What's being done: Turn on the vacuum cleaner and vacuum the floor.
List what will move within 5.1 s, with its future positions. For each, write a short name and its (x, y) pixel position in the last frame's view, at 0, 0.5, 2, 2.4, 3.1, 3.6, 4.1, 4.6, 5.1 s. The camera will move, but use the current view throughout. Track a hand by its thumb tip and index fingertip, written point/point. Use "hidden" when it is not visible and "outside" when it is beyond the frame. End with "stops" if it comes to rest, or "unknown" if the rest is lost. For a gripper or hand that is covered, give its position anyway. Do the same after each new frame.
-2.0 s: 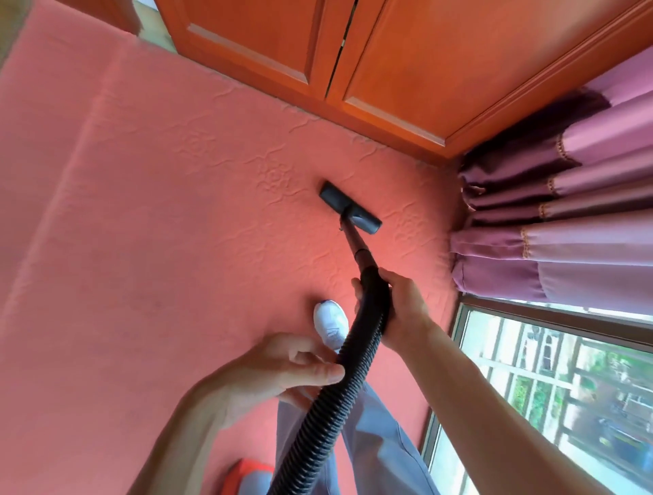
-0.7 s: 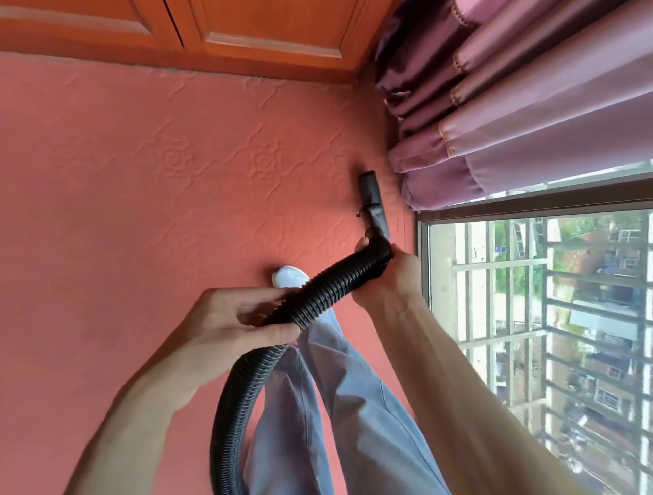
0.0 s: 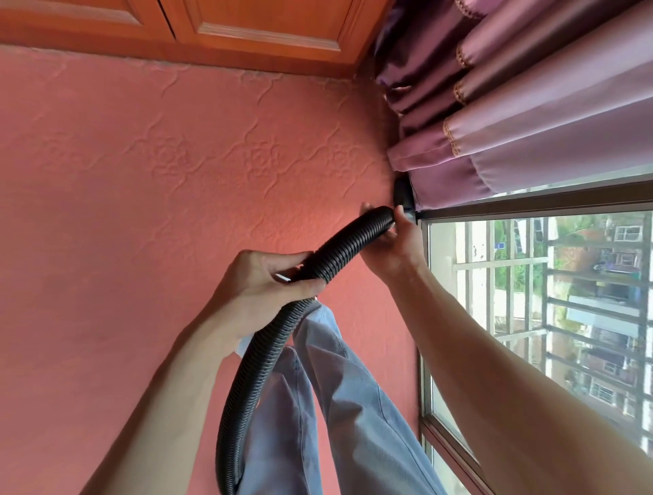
black vacuum hose with wand and floor nozzle: (379, 219) (368, 220) (336, 257) (240, 278) hidden hidden hidden hidden hidden
left hand: (325, 286)/(321, 255) (303, 286)/(306, 254) (302, 345)/(297, 342) (198, 423)/(205, 404) unknown
right hand: (391, 207)/(367, 209) (375, 212)/(358, 210) (349, 244)/(336, 249) (267, 248)/(253, 259) outside unknown

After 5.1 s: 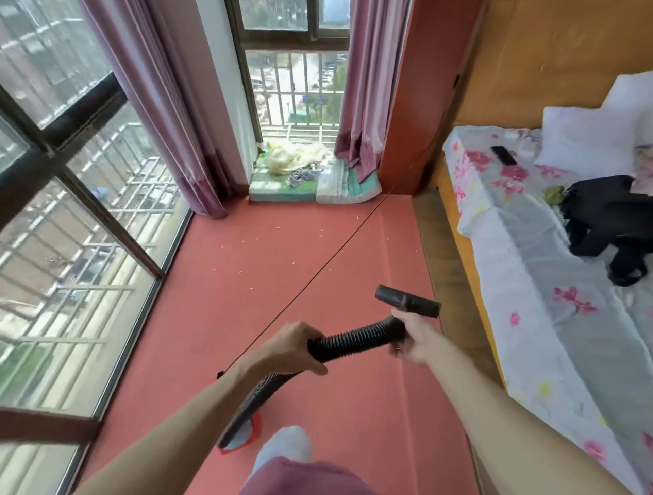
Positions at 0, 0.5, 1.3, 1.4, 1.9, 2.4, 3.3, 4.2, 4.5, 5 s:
black vacuum hose with wand and floor nozzle: (393, 328) (412, 269) (467, 209) (466, 205) (463, 191) (450, 200) (437, 225) (430, 218) (435, 217) (437, 214)
red and black vacuum canister: (240, 424) (240, 424) (367, 267) (378, 262) (384, 230) (304, 363) stops
left hand: (324, 369)/(318, 357) (367, 298)/(365, 292) (454, 244)/(445, 238) (455, 240)/(448, 236) (446, 213)/(443, 211) (441, 211)/(435, 210) (445, 234)/(439, 239) (436, 223)/(433, 231) (440, 219)/(435, 229) (444, 216)/(441, 223)
right hand: (388, 316)/(390, 322) (407, 263)/(406, 272) (456, 209)/(456, 216) (456, 203)/(455, 212) (455, 190)/(456, 198) (444, 203)/(442, 211) (432, 228)/(433, 234) (424, 221)/(424, 228) (428, 222)/(429, 228) (428, 219)/(431, 227)

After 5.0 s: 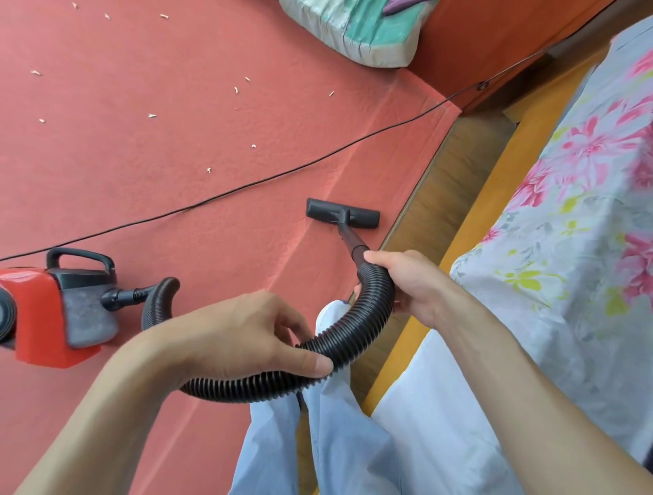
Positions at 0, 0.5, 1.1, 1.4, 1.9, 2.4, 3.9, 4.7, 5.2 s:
black vacuum hose with wand and floor nozzle: (374, 278) (345, 350) (288, 334) (69, 409) hidden hidden outside outside outside
left hand: (338, 362)/(322, 359) (270, 491)/(246, 457) (188, 475)/(123, 461) unknown
right hand: (361, 255)/(359, 272) (342, 321)/(334, 334) (292, 294)/(291, 306) (94, 313)/(122, 334) unknown

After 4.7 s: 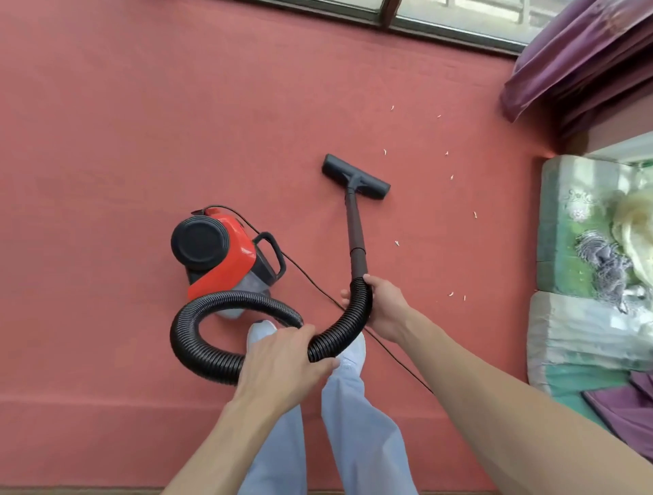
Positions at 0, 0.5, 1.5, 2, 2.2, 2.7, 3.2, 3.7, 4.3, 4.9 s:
black vacuum hose with wand and floor nozzle: (360, 293) (354, 257) (394, 229) (392, 236) (411, 288) (402, 335) (404, 414) (411, 438) outside (434, 491)
left hand: (341, 351)/(318, 338) (324, 310)/(316, 300) (359, 266)/(360, 255) (372, 281)/(361, 269) (378, 334)/(370, 317) (372, 390)/(356, 364) outside/(346, 451) outside/(366, 471) outside outside
right hand: (361, 279)/(351, 287) (359, 244)/(343, 249) (398, 219)/(379, 226) (394, 223)/(382, 223) (412, 273)/(393, 269) (406, 318)/(387, 314) (400, 387)/(380, 387) (412, 412)/(388, 404) (425, 461)/(407, 452) (423, 451)/(416, 452)

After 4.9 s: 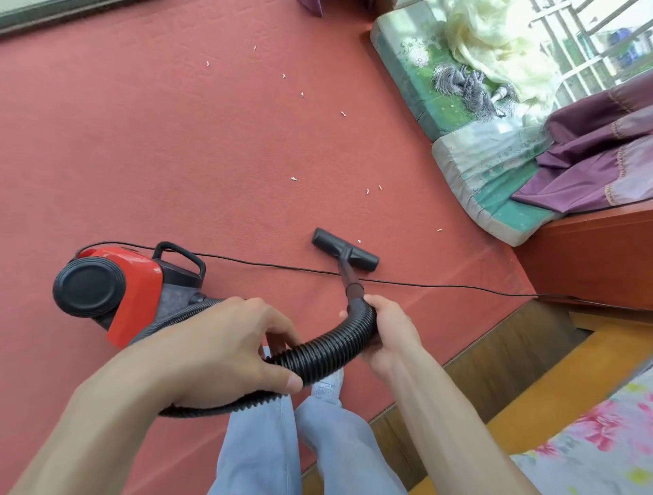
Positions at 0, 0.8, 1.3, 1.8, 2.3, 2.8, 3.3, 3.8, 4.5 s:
black vacuum hose with wand and floor nozzle: (360, 314) (335, 268) (277, 241) (283, 214) (295, 189) (298, 186) (304, 175) (302, 149) (313, 118)
left hand: (308, 379)/(312, 356) (314, 344)/(294, 339) (254, 305)/(241, 310) (228, 256)/(237, 251) (243, 219)/(249, 217) (260, 214)/(255, 223) (271, 191)/(265, 201) (273, 170)/(266, 182) (299, 162)/(286, 183)
right hand: (356, 301)/(354, 306) (333, 256)/(338, 265) (279, 231)/(284, 239) (295, 209)/(295, 219) (301, 190)/(304, 201) (302, 190)/(298, 200) (307, 183)/(301, 193) (302, 152)/(297, 162) (301, 117)/(304, 137)

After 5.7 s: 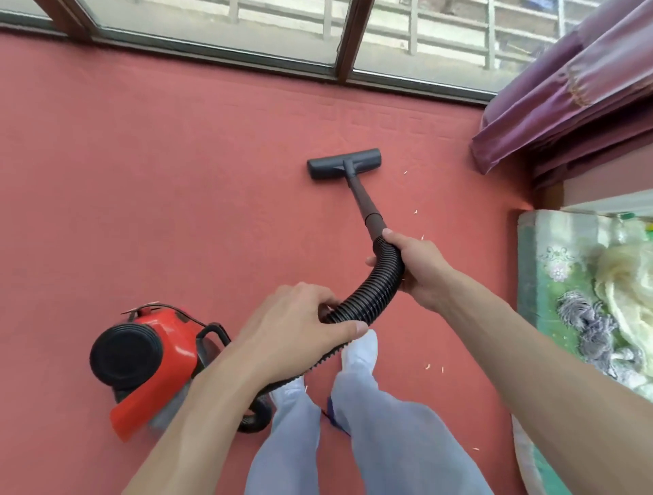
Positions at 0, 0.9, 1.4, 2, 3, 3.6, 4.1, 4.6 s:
black vacuum hose with wand and floor nozzle: (389, 256) (454, 183) (503, 238) (481, 246) (489, 297) (526, 403) (489, 357) (457, 432)
left hand: (367, 320)/(347, 322) (419, 240)/(413, 240) (481, 284)/(464, 279) (474, 313)/(449, 302) (460, 345)/(450, 337) (473, 473)/(477, 421) (446, 402)/(444, 385) outside/(393, 488)
right hand: (381, 232)/(378, 246) (443, 175)/(439, 178) (491, 227)/(475, 237) (466, 236)/(455, 244) (477, 278)/(462, 283) (501, 380)/(485, 380) (476, 336)/(464, 337) (448, 406)/(431, 404)

